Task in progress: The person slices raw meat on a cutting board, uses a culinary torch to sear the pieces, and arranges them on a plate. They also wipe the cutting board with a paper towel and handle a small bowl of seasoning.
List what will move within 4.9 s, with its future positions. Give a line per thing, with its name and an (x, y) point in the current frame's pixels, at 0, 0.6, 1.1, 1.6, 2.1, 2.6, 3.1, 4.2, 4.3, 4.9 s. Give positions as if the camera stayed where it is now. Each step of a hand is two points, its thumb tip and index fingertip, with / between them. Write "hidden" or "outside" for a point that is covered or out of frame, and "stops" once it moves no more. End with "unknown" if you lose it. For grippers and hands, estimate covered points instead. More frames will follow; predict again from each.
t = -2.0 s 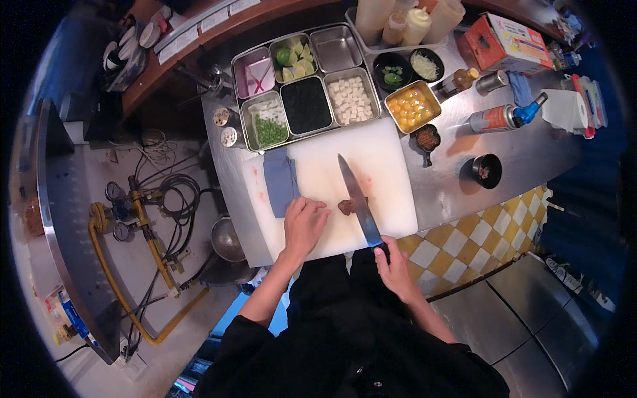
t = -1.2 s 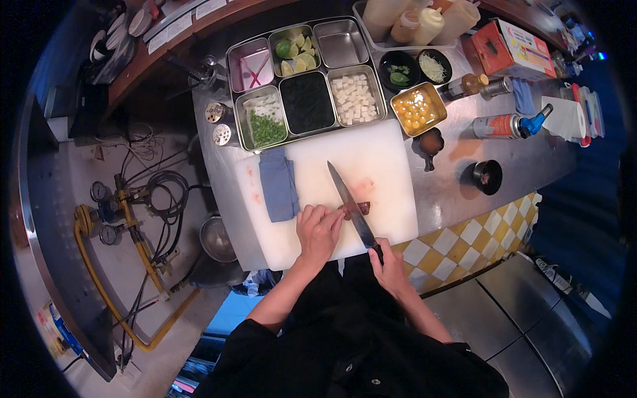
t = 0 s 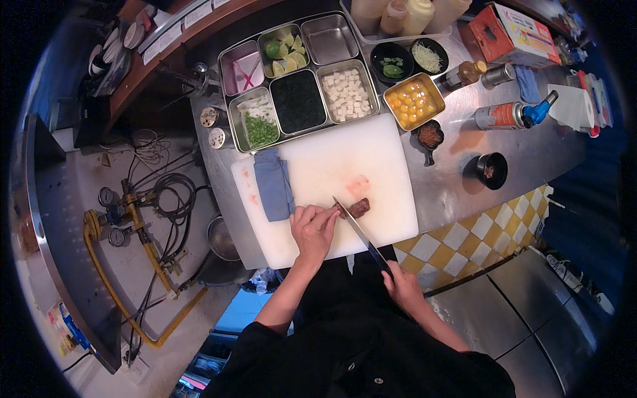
black-handled chef's knife: (364, 239) (369, 220) (362, 214) (363, 214) (379, 226) (368, 221) (366, 203) (357, 195) stops
left hand: (336, 214)/(335, 210) (338, 218)/(333, 208) (343, 218)/(337, 211) (348, 217)/(347, 214) (351, 217)/(349, 211) (351, 216)/(349, 214) (349, 218)/(348, 214) (354, 206)/(354, 203) stops
right hand: (382, 275)/(387, 265) (395, 258)/(398, 246) (389, 249)/(392, 237) (389, 249)/(392, 237) (405, 260)/(408, 249) (392, 253)/(394, 243) (387, 245)/(391, 233) (370, 239)/(377, 233) stops

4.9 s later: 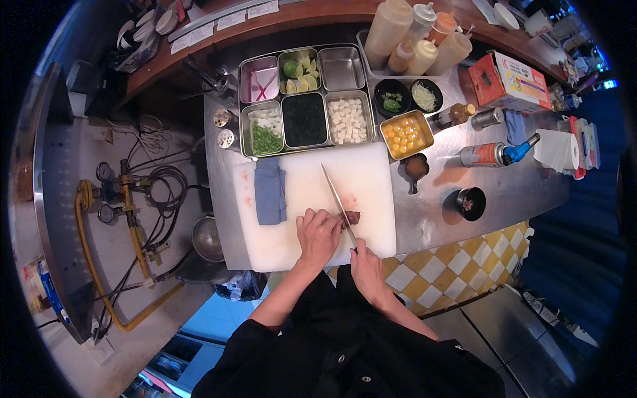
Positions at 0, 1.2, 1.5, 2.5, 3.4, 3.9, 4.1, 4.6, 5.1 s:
black-handled chef's knife: (343, 215) (356, 233) (349, 217) (361, 217) (357, 232) (350, 218) (360, 221) (314, 177) (313, 176)
left hand: (339, 223)/(340, 220) (343, 221)/(344, 219) (342, 221)/(342, 219) (347, 221)/(348, 218) (347, 222)/(347, 219) (346, 221)/(347, 219) (347, 222)/(348, 218) (275, 222)/(271, 209) (328, 236)/(319, 215)
right hand: (351, 252)/(358, 247) (361, 272)/(368, 269) (353, 256)/(360, 253) (363, 257)/(370, 250) (360, 269)/(367, 265) (355, 258)/(363, 255) (366, 262)/(373, 253) (352, 182)/(346, 176) (369, 221)/(369, 195)

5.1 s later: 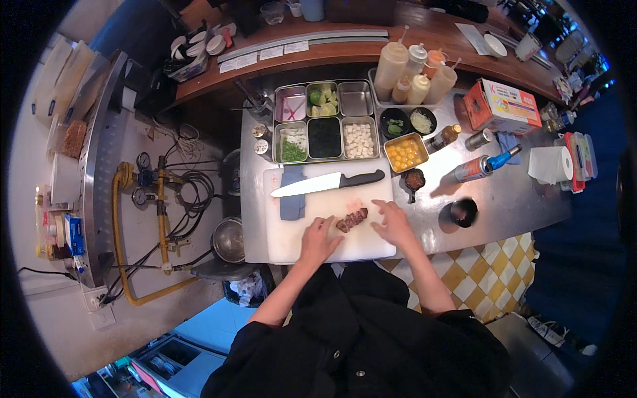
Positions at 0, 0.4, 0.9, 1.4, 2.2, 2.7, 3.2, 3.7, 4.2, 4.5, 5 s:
black-handled chef's knife: (328, 182) (328, 182) (328, 182) (328, 182) (328, 182) (328, 181) (407, 183) (396, 181) (426, 173) (421, 181) (326, 183)
piece of dark red meat: (351, 220) (353, 217) (364, 216) (459, 209) stops
folded blue cloth: (292, 194) (292, 194) (292, 194) (292, 194) (292, 194) (292, 194) (294, 189) (291, 188) (316, 189) (346, 209) (355, 224)
left hand: (337, 237)/(331, 217) (350, 230)/(348, 212) (363, 224)/(365, 212) (449, 214)/(453, 201) (296, 225)/(295, 214) (306, 220)/(299, 214) (298, 203)/(292, 192) (284, 204)/(284, 196) (331, 203)/(325, 202) (366, 226)/(357, 203) (371, 238)/(376, 215)
right hand: (374, 225)/(374, 203) (359, 226)/(354, 208) (366, 225)/(370, 211) (461, 216)/(467, 203) (312, 211)/(309, 204) (359, 187)/(358, 173) (424, 220)/(429, 208) (422, 209)/(425, 195) (443, 211)/(447, 200) (440, 217)/(444, 206) (358, 188)/(354, 174)

